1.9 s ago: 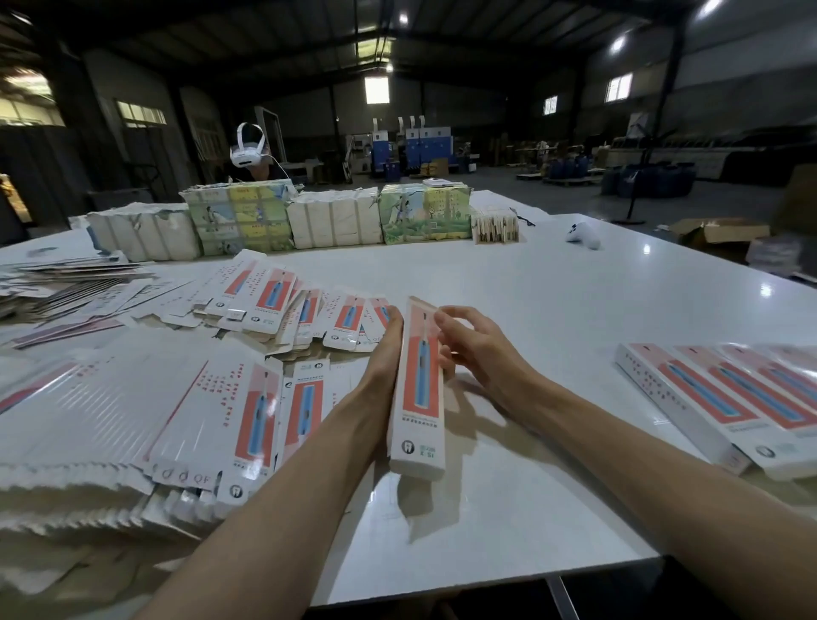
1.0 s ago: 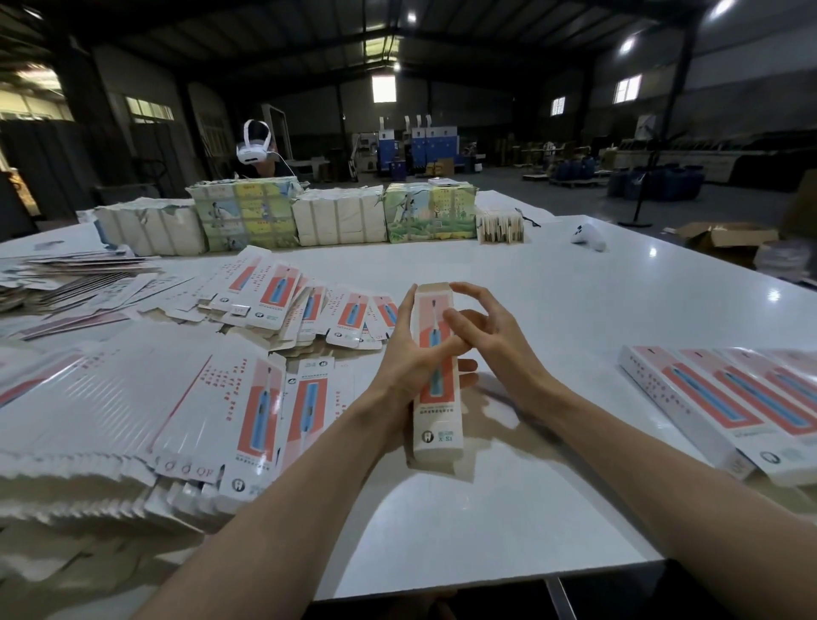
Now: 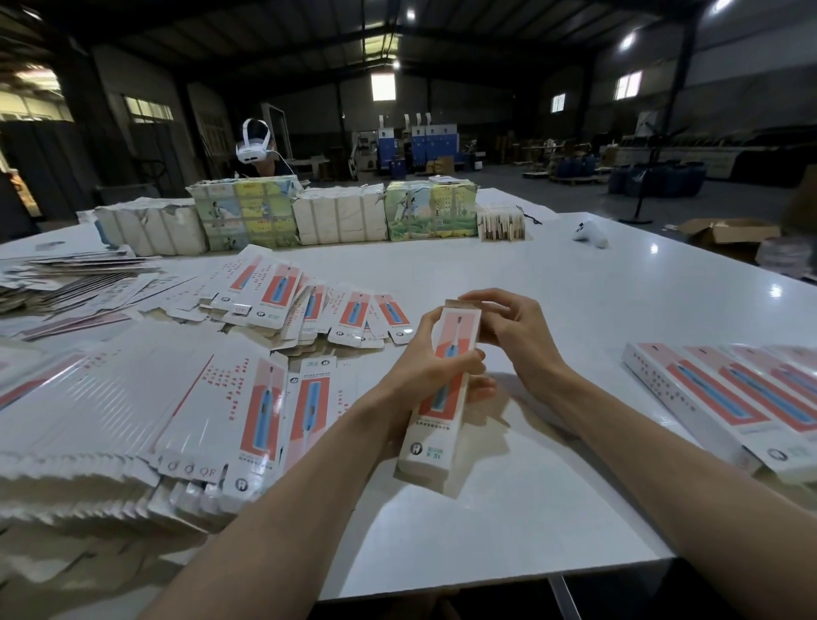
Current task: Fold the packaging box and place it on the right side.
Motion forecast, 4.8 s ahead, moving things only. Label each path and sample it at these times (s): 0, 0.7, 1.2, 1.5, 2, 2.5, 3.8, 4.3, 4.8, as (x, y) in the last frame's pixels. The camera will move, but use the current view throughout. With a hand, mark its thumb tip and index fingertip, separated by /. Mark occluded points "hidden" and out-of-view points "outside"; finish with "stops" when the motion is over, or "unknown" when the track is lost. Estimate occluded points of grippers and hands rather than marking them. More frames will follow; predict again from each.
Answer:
white and red toothbrush box: (442, 389) (445, 392) (439, 384) (437, 386) (458, 376) (458, 361) (708, 401) stops
white and red toothbrush box: (251, 418) (251, 418) (251, 418) (251, 418) (251, 418) (251, 418) (251, 418) (253, 438) (230, 394)
left hand: (486, 359)/(454, 309) (485, 365)/(449, 298) (474, 352)/(438, 301) (470, 351)/(435, 302) (436, 313)/(453, 322) (421, 296)/(451, 317) (438, 339)/(450, 345) (281, 399)/(217, 349) (253, 360)/(219, 340)
right hand: (480, 314)/(462, 305) (476, 310)/(461, 311) (452, 314)/(453, 298) (451, 315)/(450, 307) (453, 322)/(446, 314) (425, 360)/(436, 325) (469, 338)/(466, 337) (467, 342)/(454, 342) (468, 344)/(455, 338)

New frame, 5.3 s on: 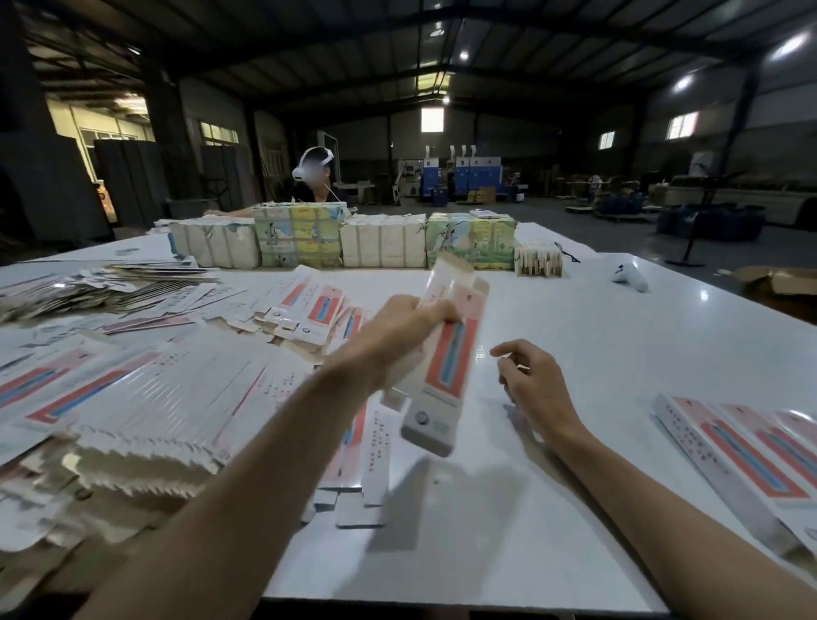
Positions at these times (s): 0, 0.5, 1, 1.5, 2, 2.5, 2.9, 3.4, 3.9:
white and red toothbrush box: (443, 354) (469, 386) (477, 410) (473, 404) (477, 394) (481, 396) (479, 409) (478, 417) (476, 422)
left hand: (453, 314)/(447, 332) (468, 355)/(477, 356) (453, 337)/(486, 376) (475, 338)/(504, 376) (455, 338)/(473, 339) (472, 335)/(466, 314) (517, 383)/(469, 326) (520, 398)/(488, 341) (515, 403)/(488, 342)
right hand: (507, 361)/(493, 357) (522, 333)/(517, 326) (487, 342)/(485, 343) (499, 321)/(496, 315) (492, 333)/(501, 321) (494, 331)/(499, 315) (492, 338)/(489, 326) (515, 338)/(506, 332) (508, 337)/(495, 343)

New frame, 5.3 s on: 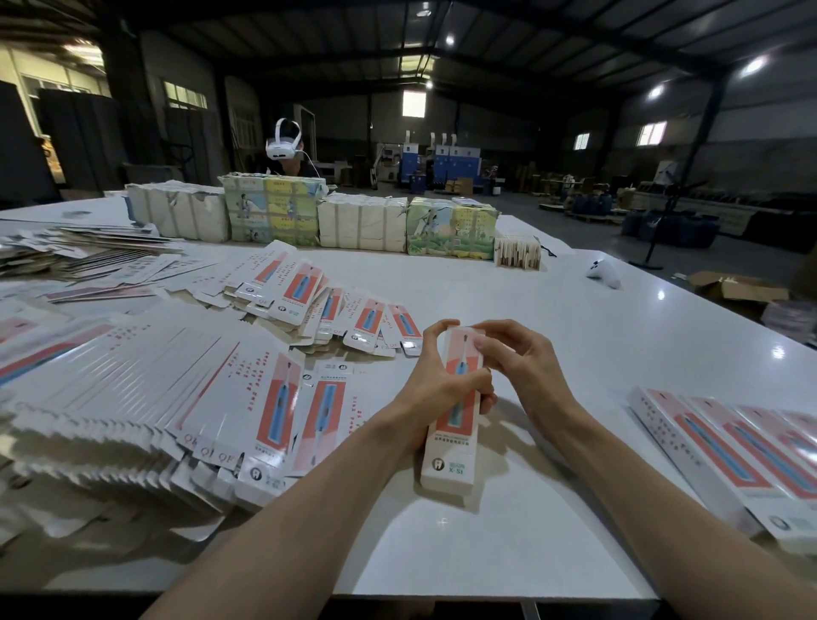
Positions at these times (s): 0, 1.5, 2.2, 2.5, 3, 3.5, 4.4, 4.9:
white and red toothbrush box: (456, 407) (677, 447) (712, 451) stops
white and red toothbrush box: (267, 413) (267, 413) (267, 413) (267, 413) (251, 412) (386, 330) (457, 407) (457, 405)
left hand: (491, 384)/(460, 324) (454, 344)/(478, 359) (459, 332)/(476, 366) (397, 352)/(361, 326) (281, 381)/(238, 313) (395, 285)/(393, 299) (438, 327)/(466, 363) (450, 331)/(471, 364)
right hand: (479, 338)/(475, 332) (614, 418)/(637, 400) (492, 364)/(485, 364) (494, 371)/(480, 369) (490, 371)/(477, 374) (494, 368)/(478, 371) (472, 344)/(467, 333) (477, 328)/(474, 333)

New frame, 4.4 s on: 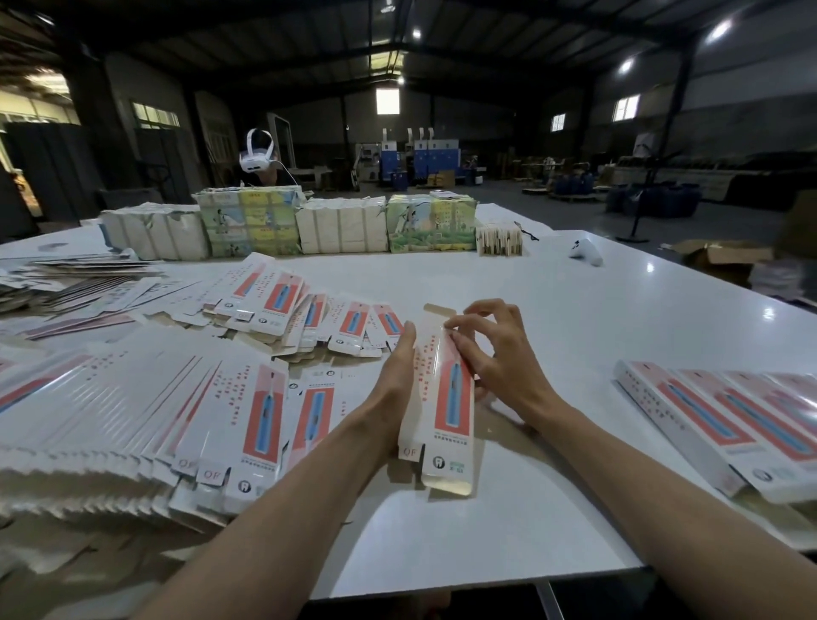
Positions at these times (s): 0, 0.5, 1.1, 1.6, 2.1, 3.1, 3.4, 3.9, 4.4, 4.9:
white and red toothbrush box: (442, 400) (441, 399) (427, 386) (441, 389) (444, 392) (446, 411) (447, 411) (436, 397) (442, 404) (454, 387)
left hand: (417, 323)/(448, 356) (430, 326)/(454, 356) (415, 318)/(452, 349) (415, 309)/(435, 303) (488, 357)/(436, 305) (490, 386)/(457, 327) (491, 389)/(452, 315) (475, 366)/(434, 306) (478, 368)/(438, 314) (417, 311)/(434, 326)
right hand: (454, 336)/(448, 325) (457, 320)/(455, 325) (447, 325)/(460, 305) (454, 321)/(464, 309) (461, 318)/(454, 307) (475, 321)/(469, 321) (481, 324)/(467, 327) (466, 323)/(458, 310) (462, 330)/(453, 320) (448, 342)/(434, 332)

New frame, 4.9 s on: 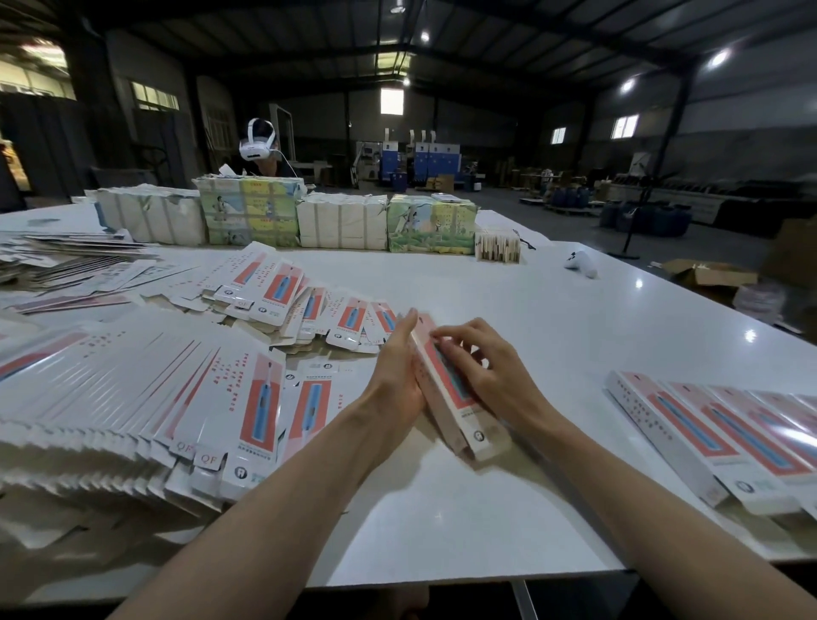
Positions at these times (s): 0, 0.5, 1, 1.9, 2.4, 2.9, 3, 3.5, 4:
white and red toothbrush box: (452, 386) (471, 357) (613, 410) (648, 415) stops
white and red toothbrush box: (250, 412) (250, 412) (250, 412) (250, 412) (231, 423) (323, 340) (379, 335) (446, 383) (442, 393)
left hand: (420, 309)/(434, 325) (431, 320)/(460, 341) (467, 369)/(488, 378) (428, 349)/(420, 350) (265, 388)/(214, 325) (353, 316)/(338, 312) (406, 319)/(401, 316) (427, 313)/(459, 352) (424, 325)/(441, 362)
right hand: (448, 342)/(434, 331) (453, 365)/(465, 338) (584, 396)/(596, 374) (463, 358)/(451, 357) (458, 360)/(443, 363) (458, 360)/(441, 364) (463, 352)/(448, 354) (471, 313)/(466, 298) (455, 323)/(450, 328)

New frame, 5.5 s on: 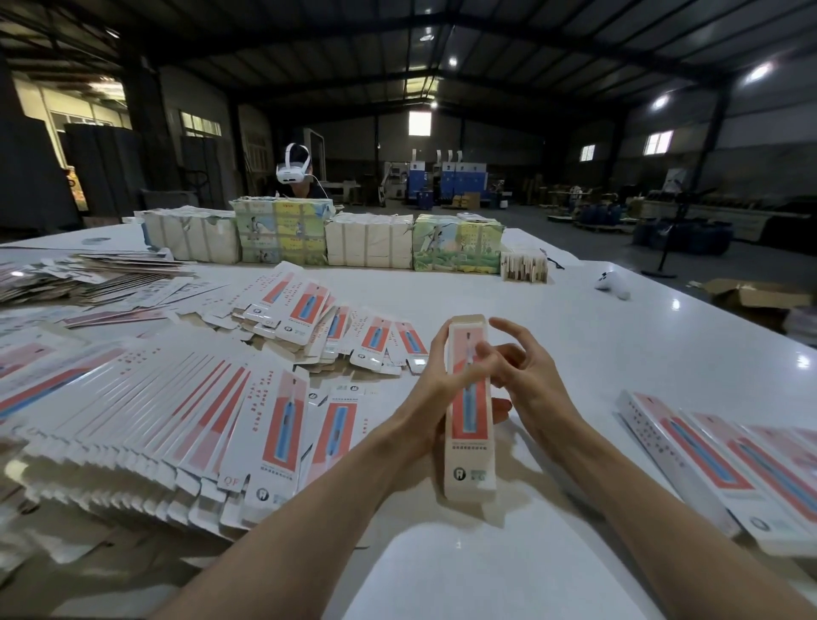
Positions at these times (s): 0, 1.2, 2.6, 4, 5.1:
white and red toothbrush box: (468, 407) (462, 427) (457, 421) (642, 441) (689, 450)
left hand: (498, 358)/(465, 323) (504, 413)/(478, 344) (495, 400)/(464, 335) (497, 387)/(511, 381) (477, 378)/(470, 385)
right hand: (479, 340)/(489, 318) (506, 335)/(493, 348) (484, 350)/(480, 342) (612, 423)/(625, 409) (498, 376)/(487, 374)

